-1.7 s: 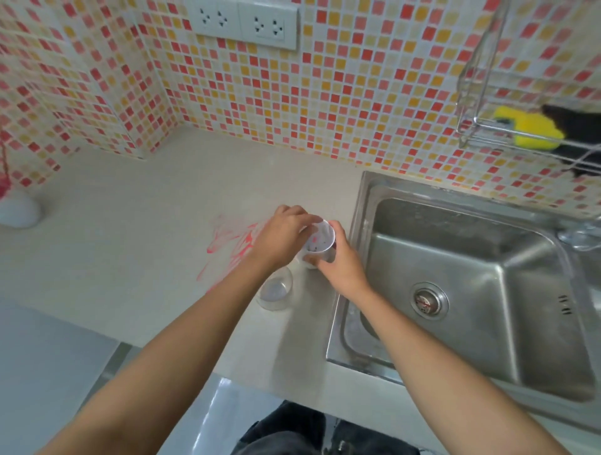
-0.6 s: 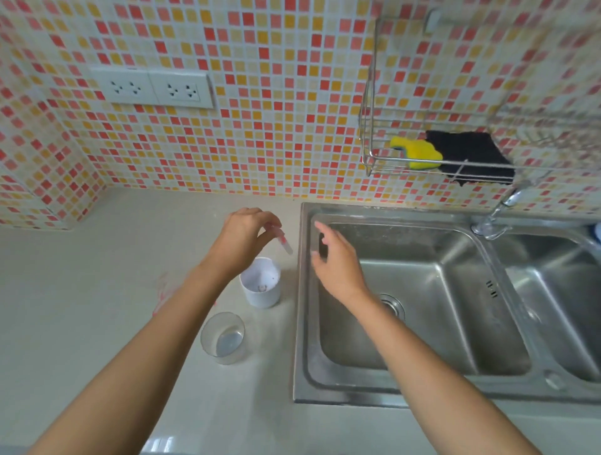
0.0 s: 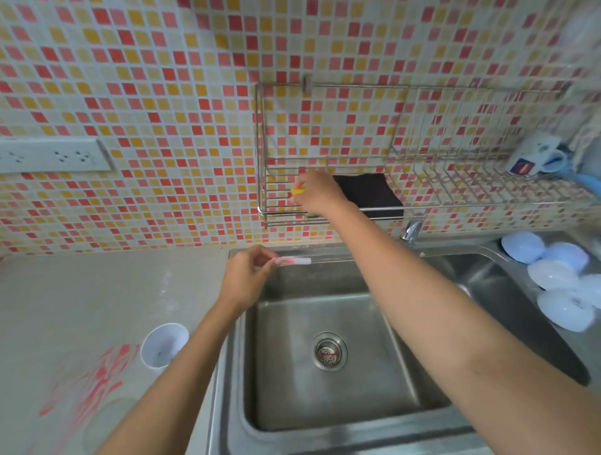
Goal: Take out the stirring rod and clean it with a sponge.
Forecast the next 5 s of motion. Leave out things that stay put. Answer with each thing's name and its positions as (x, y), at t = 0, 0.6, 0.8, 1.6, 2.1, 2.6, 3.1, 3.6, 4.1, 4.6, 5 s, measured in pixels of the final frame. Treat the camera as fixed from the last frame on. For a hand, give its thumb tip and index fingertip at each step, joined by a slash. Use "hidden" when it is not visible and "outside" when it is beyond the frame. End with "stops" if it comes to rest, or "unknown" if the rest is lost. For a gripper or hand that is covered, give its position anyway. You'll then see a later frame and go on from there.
small white stirring rod: (293, 261) (327, 267) (335, 272) (351, 276) (364, 278) (370, 269) (365, 271) (358, 270) (372, 276) (372, 272) (373, 271)
yellow and green sponge: (299, 191) (342, 259) (343, 264) (360, 279) (362, 273) (380, 269) (371, 274) (366, 279) (377, 281) (379, 273) (381, 279)
left hand: (280, 259)/(277, 259) (330, 265)/(327, 267) (336, 269)/(334, 271) (353, 273)/(352, 277) (364, 277)/(359, 280) (363, 272)/(360, 269) (366, 270)/(367, 272) (359, 267)/(366, 282) (365, 268)/(366, 282) (368, 275)/(365, 270) (375, 270)/(372, 269)
right hand: (299, 196)/(295, 187) (345, 265)/(336, 250) (348, 273)/(338, 256) (364, 287)/(360, 267) (370, 283)/(362, 271) (381, 275)/(376, 257) (378, 281)/(373, 262) (374, 287)/(369, 269) (377, 288)/(379, 265) (383, 275)/(383, 258) (386, 283)/(385, 264)

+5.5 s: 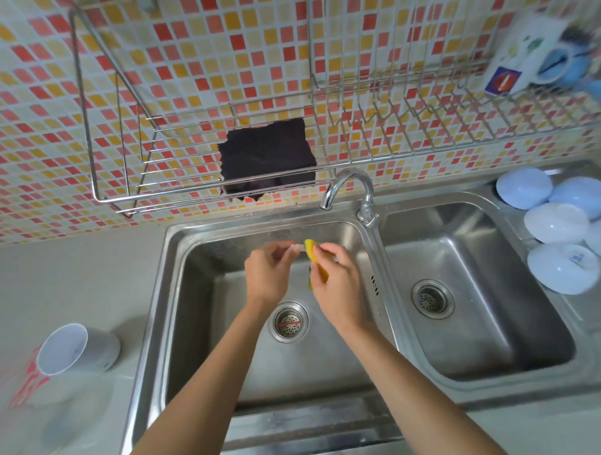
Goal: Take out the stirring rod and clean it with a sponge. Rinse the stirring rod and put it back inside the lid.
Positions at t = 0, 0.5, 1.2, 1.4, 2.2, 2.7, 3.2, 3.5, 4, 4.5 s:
small white stirring rod: (299, 248) (311, 239) (329, 227) (329, 225) (332, 226) (332, 225) (324, 232) (296, 244) (263, 260) (271, 258)
yellow and green sponge: (315, 258) (309, 254) (365, 228) (358, 228) (377, 259) (378, 263) (368, 263) (340, 258) (334, 255) (348, 240)
left hand: (296, 246)/(296, 247) (296, 239)/(302, 257) (329, 224)/(330, 226) (330, 224)/(330, 224) (329, 218)/(325, 216) (327, 217)/(325, 213) (321, 223)/(322, 215) (291, 237)/(290, 230) (259, 256)/(258, 249) (267, 252)/(266, 247)
right hand: (315, 263)/(311, 240) (314, 263)/(311, 241) (364, 231)/(376, 210) (358, 234)/(366, 210) (381, 247)/(393, 228) (379, 250)/(388, 233) (369, 253)/(373, 236) (338, 241)/(337, 233) (325, 231)/(318, 237) (344, 222)/(338, 228)

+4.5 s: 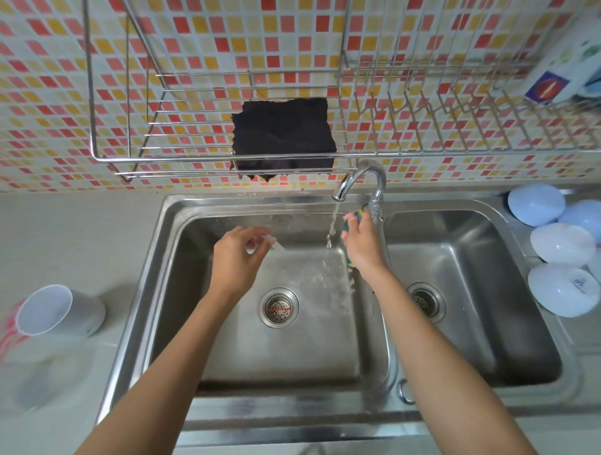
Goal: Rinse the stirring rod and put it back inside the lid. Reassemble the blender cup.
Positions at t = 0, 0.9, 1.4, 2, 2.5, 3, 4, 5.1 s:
small white stirring rod: (273, 243) (236, 287) (147, 269) outside (21, 319) (23, 313) outside hidden
white blender lid: (59, 312) (59, 312) (59, 312) (59, 312) (59, 312) (62, 312) (19, 347) outside
clear blender cup: (23, 387) (23, 387) (23, 387) (23, 387) (23, 387) (23, 387) (23, 360) (16, 376)
yellow and green sponge: (353, 235) (340, 264) (220, 247) (194, 133) (207, 131) stops
left hand: (271, 237)/(269, 232) (240, 286)/(238, 282) (130, 265)/(132, 258) outside (8, 314)/(18, 304) (21, 311)/(31, 301) (8, 396)/(4, 351) (5, 386)/(8, 341)
right hand: (352, 215)/(345, 221) (331, 270)/(332, 272) (211, 221)/(211, 199) (169, 122)/(195, 115) (72, 233)/(54, 219) (40, 347)/(67, 284) (31, 375)/(19, 315) outside

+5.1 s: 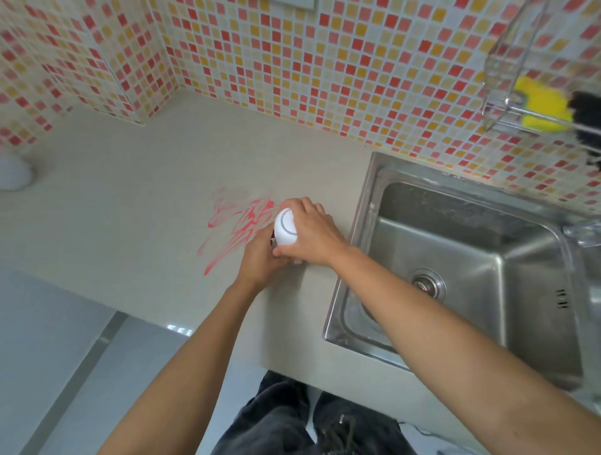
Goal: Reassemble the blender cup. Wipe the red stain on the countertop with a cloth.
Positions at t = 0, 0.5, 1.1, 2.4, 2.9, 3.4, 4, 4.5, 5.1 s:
white blender lid: (289, 230) (328, 250) (328, 250) (328, 250) (296, 226) (239, 181) (118, 154) (124, 138) (163, 138)
black cloth: (587, 122) (587, 122) (587, 122) (470, 124) (326, 229) (299, 239) (219, 262) (196, 262) (246, 252)
left hand: (298, 261)/(295, 227) (340, 199)/(320, 162) outside (366, 195)/(332, 148) (317, 253)/(297, 208) (269, 209)/(238, 172) (160, 179)/(113, 153) (164, 165)/(114, 133) (196, 166)/(156, 135)
right hand: (273, 252)/(284, 203) (406, 215)/(425, 182) outside (530, 79)/(505, 67) (332, 217)/(331, 214) (276, 248)/(287, 221) (202, 276)/(197, 248) (178, 278)/(172, 252) (232, 263)/(228, 237)

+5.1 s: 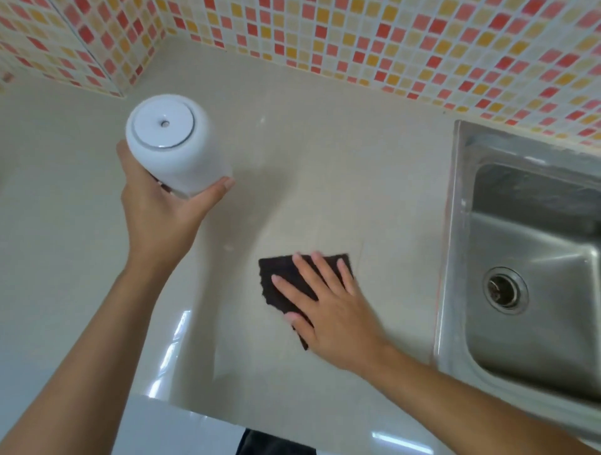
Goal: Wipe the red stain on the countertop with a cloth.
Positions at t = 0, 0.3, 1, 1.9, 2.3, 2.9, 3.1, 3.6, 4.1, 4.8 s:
white blender lid: (175, 143) (164, 154) (131, 174) (205, 159) (200, 155) (175, 142) (230, 144) (290, 164) (285, 164) (279, 176)
black cloth: (302, 286) (356, 159) (332, 140) (331, 334) (389, 133) (384, 171) (280, 303) (419, 170) (368, 268) (378, 272)
left hand: (229, 176)/(154, 127) (217, 186)/(142, 139) (191, 203)/(115, 159) (252, 192)/(179, 140) (249, 191)/(182, 140) (230, 174)/(155, 131) (276, 177)/(210, 124) (330, 198)/(274, 144) (325, 191)/(271, 146) (289, 245)/(259, 219)
right hand: (291, 312)/(280, 273) (334, 167)/(341, 143) (309, 148)/(318, 124) (312, 365)/(309, 319) (361, 136)/(374, 117) (358, 177)/(367, 154) (266, 330)/(260, 288) (397, 175)/(405, 153) (351, 284)/(351, 248) (373, 271)/(371, 238)

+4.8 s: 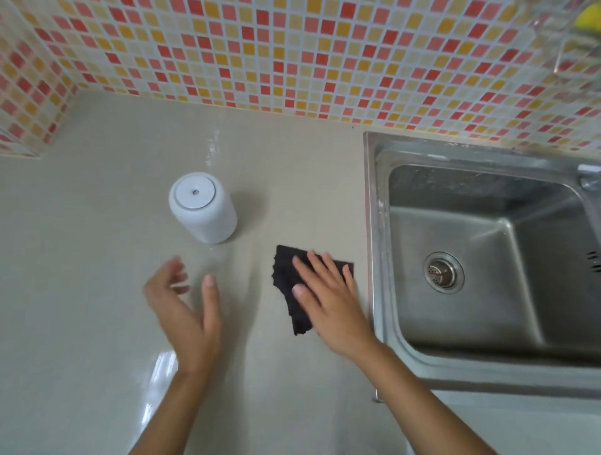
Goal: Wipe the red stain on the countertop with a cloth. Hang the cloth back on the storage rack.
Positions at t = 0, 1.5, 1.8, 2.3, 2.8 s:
black cloth: (308, 283) outside outside outside outside
left hand: (210, 278)/(180, 258) outside outside outside outside
right hand: (299, 284)/(296, 254) outside outside outside outside

